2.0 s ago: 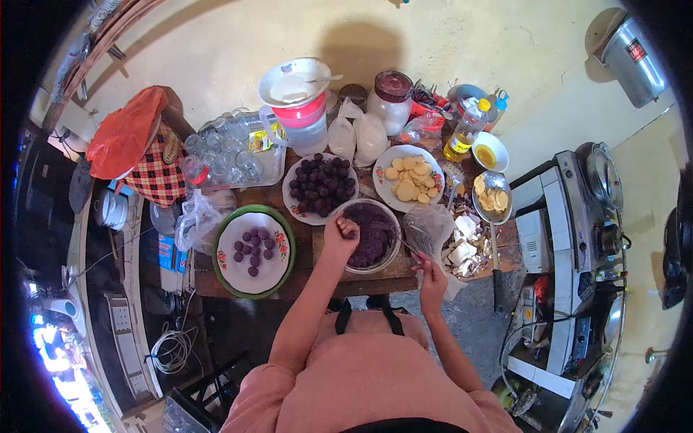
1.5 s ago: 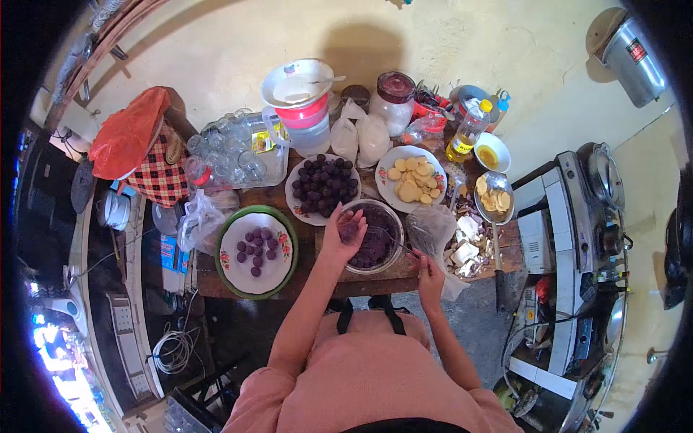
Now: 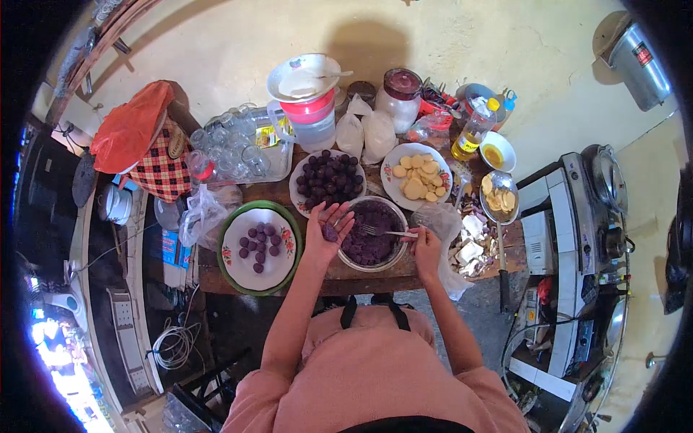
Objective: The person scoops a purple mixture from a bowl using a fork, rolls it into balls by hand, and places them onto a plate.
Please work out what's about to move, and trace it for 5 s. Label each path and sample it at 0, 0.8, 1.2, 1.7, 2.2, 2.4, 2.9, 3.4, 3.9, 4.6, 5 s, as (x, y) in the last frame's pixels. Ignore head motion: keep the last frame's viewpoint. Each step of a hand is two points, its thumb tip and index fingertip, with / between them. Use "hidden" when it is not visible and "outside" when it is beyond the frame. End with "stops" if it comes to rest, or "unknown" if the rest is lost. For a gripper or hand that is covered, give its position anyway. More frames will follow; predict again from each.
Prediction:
metal fork: (388, 233) (394, 235) (397, 232) (391, 234) (393, 229) (395, 227) (412, 234) (404, 238) (392, 242) (413, 257) (413, 257)
purple dough ball: (329, 233) (328, 231) (328, 231) (332, 227) (355, 229) (357, 230) (354, 222) (351, 214) (339, 225) (364, 242) hidden
left hand: (322, 203)/(335, 206) (319, 204)/(332, 203) (319, 204)/(333, 204) (323, 201)/(339, 196) (347, 199)/(365, 200) (350, 198)/(363, 203) (347, 193)/(360, 200) (340, 197)/(347, 202) (335, 199)/(344, 210) (367, 213)/(372, 204) (361, 217)/(393, 208)
right hand: (420, 227)/(410, 232) (428, 229)/(417, 235) (386, 232)/(385, 232) (428, 233)/(416, 238) (432, 232)/(418, 238) (435, 235)/(420, 239) (448, 242)/(435, 245) (429, 242)/(421, 245) (418, 241)/(412, 245) (414, 242)/(430, 222) (371, 231)/(381, 199)

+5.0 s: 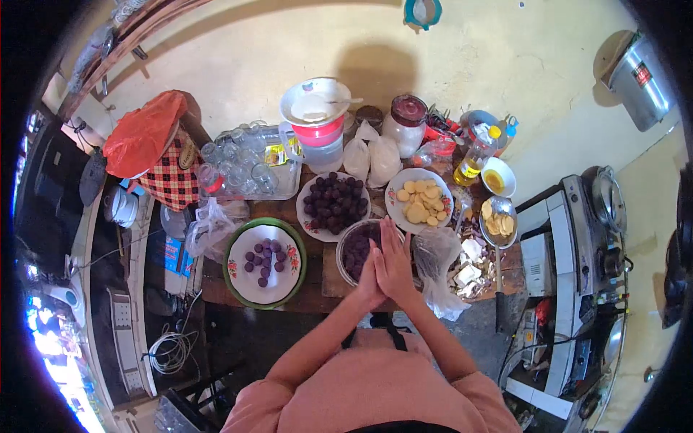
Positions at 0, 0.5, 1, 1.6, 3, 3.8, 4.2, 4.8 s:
left hand: (365, 240)/(395, 232) (346, 233)/(376, 227) (350, 218)/(382, 221) (348, 228)/(380, 221) (335, 219)/(371, 220) (348, 225)/(388, 219) (330, 217)/(380, 216) (340, 222)/(379, 222)
right hand: (374, 253)/(385, 223) (361, 260)/(366, 229) (354, 253)/(358, 221) (342, 260)/(354, 223) (349, 269)/(351, 234) (340, 277)/(343, 233) (340, 255)/(349, 213) (390, 228)/(359, 198)

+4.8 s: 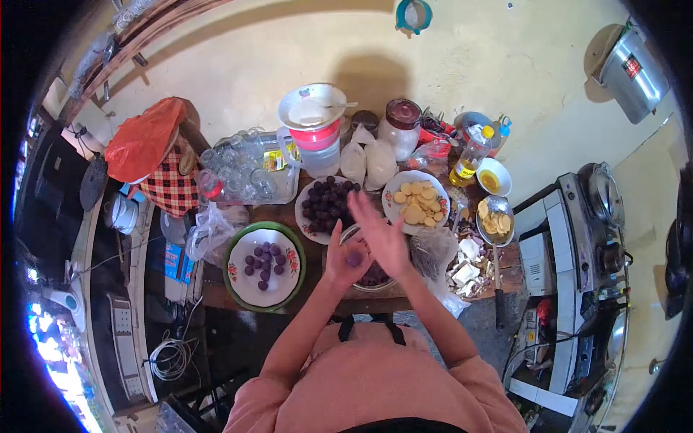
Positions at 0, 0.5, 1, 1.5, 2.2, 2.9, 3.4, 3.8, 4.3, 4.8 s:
purple dough ball: (353, 259) (356, 259) (359, 260) (363, 261) (365, 264) (363, 265) (373, 258) stops
left hand: (338, 222)/(376, 222) (332, 228)/(377, 213) (353, 230)/(394, 227) (356, 226)/(384, 227) (357, 223)/(391, 223) (345, 230)/(381, 224) (353, 225)/(383, 219) (356, 223)/(389, 221) (359, 225)/(392, 222) (358, 231)/(389, 229)
right hand: (386, 224)/(356, 198) (344, 262)/(346, 223) (334, 259)/(335, 215) (376, 242)/(379, 205) (370, 270)/(371, 254) (372, 266)/(374, 246) (369, 257)/(372, 257) (388, 251)/(391, 244) (372, 264)/(371, 253) (373, 268)/(373, 251)

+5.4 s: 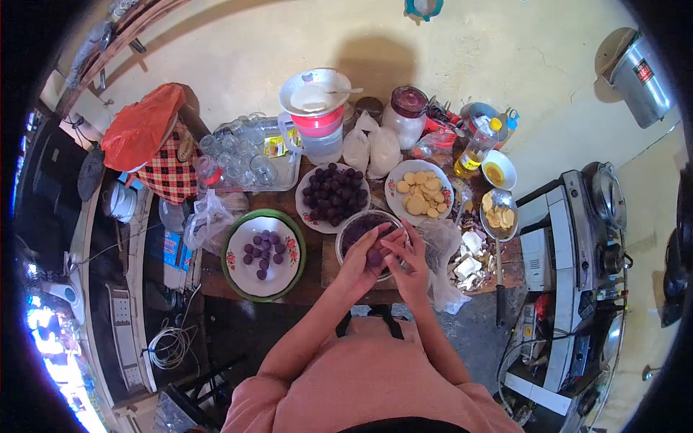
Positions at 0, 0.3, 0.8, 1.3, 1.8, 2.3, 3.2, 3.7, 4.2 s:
purple dough ball: (375, 257) (377, 253) (377, 252) (379, 256) (375, 250) (379, 251) (386, 253) (340, 263) (305, 269)
left hand: (374, 230)/(389, 225) (369, 224)/(383, 216) (370, 221)/(385, 214) (374, 227)/(389, 220) (368, 222)/(384, 216) (371, 228)/(395, 214) (376, 211)/(413, 213) (377, 224)/(404, 207) (302, 250)/(307, 260)
right hand: (384, 261)/(386, 243) (374, 262)/(379, 246) (389, 251)/(398, 234) (382, 258)/(385, 251) (382, 259)/(384, 248) (370, 239)/(378, 204) (417, 221)/(399, 191) (367, 249)/(373, 203) (377, 249)/(380, 215)

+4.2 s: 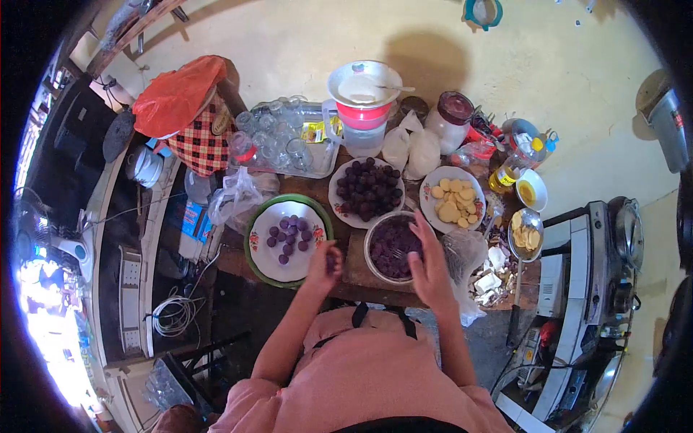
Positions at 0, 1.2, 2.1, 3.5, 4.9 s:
metal fork: (409, 260) (425, 259) (424, 265) (425, 247) (433, 252)
purple dough ball: (330, 261) (262, 240) (277, 231) stops
left hand: (331, 241)/(334, 253) (268, 233)/(267, 230) (365, 261)/(358, 263) (373, 224)/(379, 224) (387, 230)/(376, 253)
right hand: (412, 254)/(420, 220) (435, 254)/(436, 258) (448, 262)/(436, 268) (444, 259)/(437, 259) (447, 249)/(440, 254)

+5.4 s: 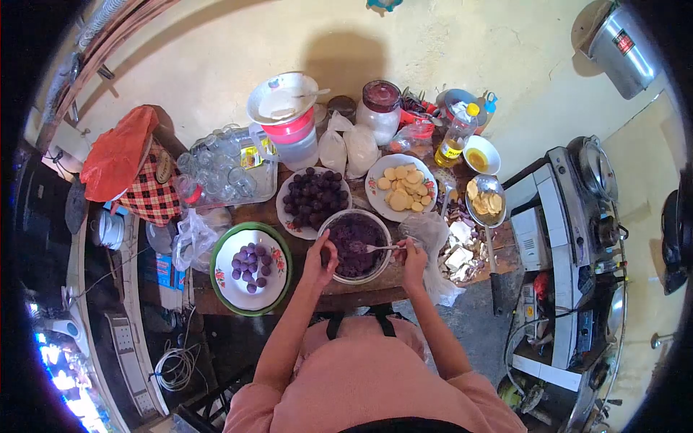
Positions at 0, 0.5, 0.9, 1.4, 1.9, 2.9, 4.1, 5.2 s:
metal fork: (383, 248) (364, 263) (364, 273) (400, 252) (380, 254) hidden (361, 260) (361, 260)
purple dough lump: (357, 248) (347, 249) (347, 252) (341, 250) (343, 253) (349, 260) hidden hidden
left hand: (322, 233)/(326, 251) (330, 218)/(346, 219) (341, 229)/(339, 237) (336, 219)/(338, 233) (333, 230)/(328, 249) (323, 222)/(364, 219) (319, 241)/(332, 242) (331, 222)/(367, 215)
right hand: (409, 238)/(398, 245) (371, 285)/(369, 274) (370, 301)/(366, 285) (420, 269)/(411, 263) (390, 257)/(397, 248) (353, 258)/(351, 242) (370, 242)/(372, 235) (335, 252)/(339, 223)

